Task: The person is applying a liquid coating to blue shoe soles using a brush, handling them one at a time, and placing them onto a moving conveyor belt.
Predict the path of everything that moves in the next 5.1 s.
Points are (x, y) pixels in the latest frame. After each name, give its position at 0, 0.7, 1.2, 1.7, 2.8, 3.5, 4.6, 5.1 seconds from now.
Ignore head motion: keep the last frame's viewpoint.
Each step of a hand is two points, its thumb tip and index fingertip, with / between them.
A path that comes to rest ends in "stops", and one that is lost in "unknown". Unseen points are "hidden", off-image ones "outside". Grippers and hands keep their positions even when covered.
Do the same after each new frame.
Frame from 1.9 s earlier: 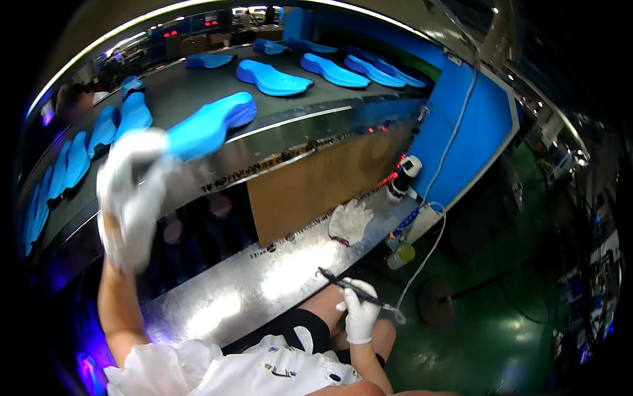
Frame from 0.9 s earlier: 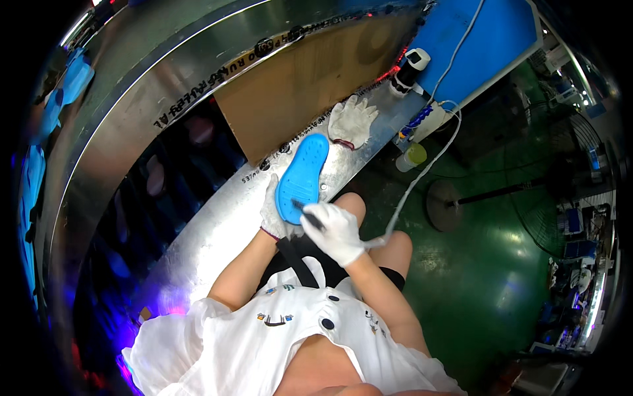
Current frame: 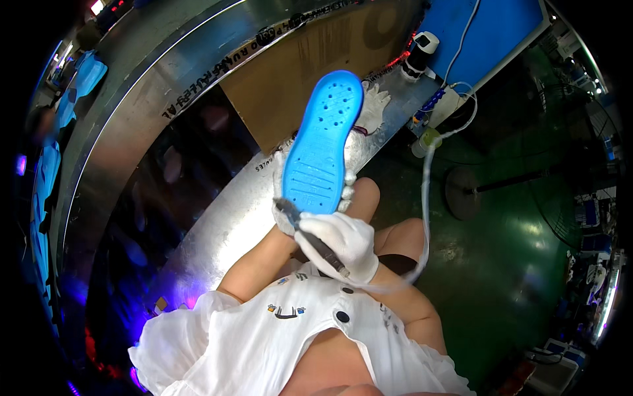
black brush with feed tube: (315, 242) (331, 208) (336, 219) (351, 218) (359, 215) (391, 190) (350, 195) (319, 236)
blue shoe sole: (321, 147) (339, 155) (344, 179) (338, 166) (165, 0) stops
blue shoe sole: hidden hidden hidden hidden (58, 90) (270, 150) (318, 161) (313, 152)
left hand: (277, 157)/(336, 157) (284, 124)/(334, 139) (318, 141)/(335, 153) (309, 132)/(324, 139) (172, 15)/(173, 1) (297, 229)/(287, 224) (283, 163)/(335, 165) (291, 163)/(338, 161)
right hand: (314, 223)/(313, 214) (322, 223)/(320, 212) (333, 234)/(322, 224) (350, 234)/(340, 222) (353, 222)/(356, 202) (384, 192)/(387, 180) (328, 192)/(331, 178) (316, 227)/(319, 217)

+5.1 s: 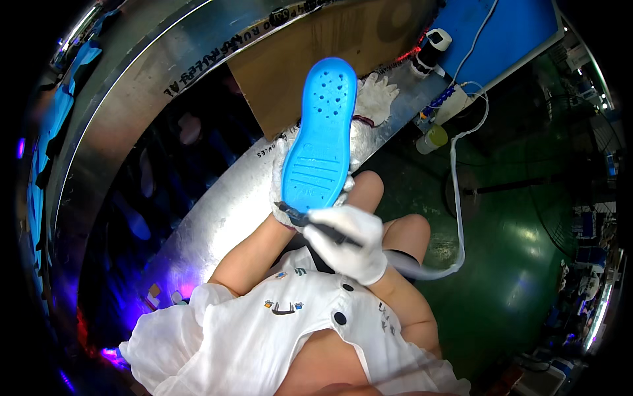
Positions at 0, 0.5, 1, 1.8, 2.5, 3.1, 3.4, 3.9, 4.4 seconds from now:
black brush with feed tube: (321, 227) (320, 244) (329, 246) (345, 222) (365, 189) (403, 208) (377, 205) (370, 199) (377, 176)
blue shoe sole: (320, 139) (314, 137) (352, 170) (334, 160) (337, 137) (97, 51) hidden hidden hidden
left hand: (296, 149)/(344, 151) (266, 134)/(333, 135) (315, 134)/(343, 154) (322, 124)/(341, 124) (273, 117)/(342, 124) (52, 102)/(125, 10) (104, 13)/outside (130, 68)/(116, 75) (306, 217)/(294, 216)
right hand: (319, 217)/(323, 207) (316, 228)/(316, 218) (325, 244)/(313, 231) (352, 233)/(342, 219) (347, 197)/(348, 185) (398, 218)/(406, 194) (370, 215)/(375, 198) (380, 207)/(383, 191) (375, 177)/(379, 171)

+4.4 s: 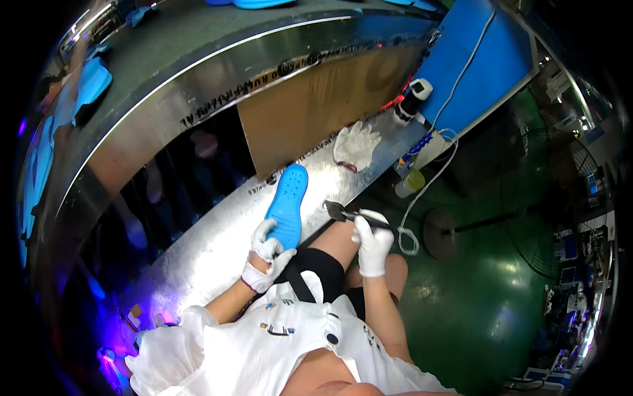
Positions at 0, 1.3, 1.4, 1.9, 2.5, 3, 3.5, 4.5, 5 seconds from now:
black brush with feed tube: (358, 217) (331, 219) (301, 254) (317, 234) (299, 266) (320, 247) (345, 243) (358, 244) (342, 237)
blue shoe sole: (286, 208) (306, 193) (301, 189) (304, 176) (322, 214) (317, 203) (315, 192) (232, 13) (210, 11)
left hand: (291, 253)/(279, 251) (263, 192)/(307, 191) (260, 183)/(317, 193) (254, 166)/(312, 172) (306, 172)/(316, 180) (300, 173)/(314, 167) (295, 150)/(307, 163) (171, 44)/(257, 18) (109, 85)/(105, 76)
right hand: (356, 218)/(360, 212) (308, 229)/(313, 217) (297, 250)/(299, 238) (307, 243)/(309, 235) (305, 271)/(296, 260) (321, 262)/(311, 249) (343, 255)/(331, 241) (341, 249)/(351, 233) (330, 240)/(334, 228)

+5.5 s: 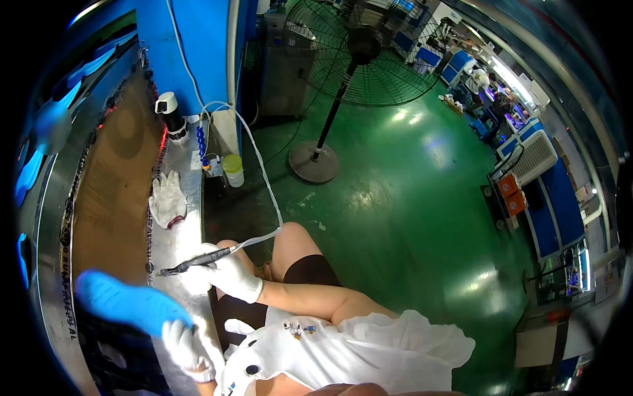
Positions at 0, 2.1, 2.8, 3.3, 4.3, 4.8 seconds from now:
black brush with feed tube: (200, 260) (182, 311) (185, 305) (203, 324) (210, 315) (205, 293)
blue shoe sole: (133, 304) (168, 269) (160, 273) (168, 269) (194, 263) (181, 262)
left hand: (191, 335)/(181, 332) (161, 305)/(183, 269) (155, 306)/(170, 273) (142, 298)/(167, 267) (145, 279)/(159, 266) (125, 289)/(145, 274)
right hand: (192, 269)/(185, 261) (179, 305)/(168, 299) (184, 316)/(177, 308) (198, 326)/(190, 321) (215, 312)/(199, 311) (211, 296)/(191, 296)

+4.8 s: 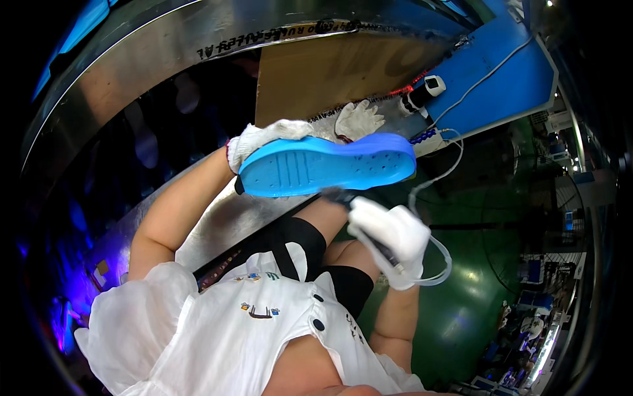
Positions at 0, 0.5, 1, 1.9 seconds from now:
black brush with feed tube: (364, 226) (326, 225) (349, 227) (370, 203)
blue shoe sole: (326, 165) (322, 146) hidden hidden
left hand: (308, 123)/(319, 138) (287, 129)/(334, 140) unknown
right hand: (356, 229)/(358, 215) (315, 220)/(320, 211) (333, 231)/(343, 213) (362, 200)/(368, 194)

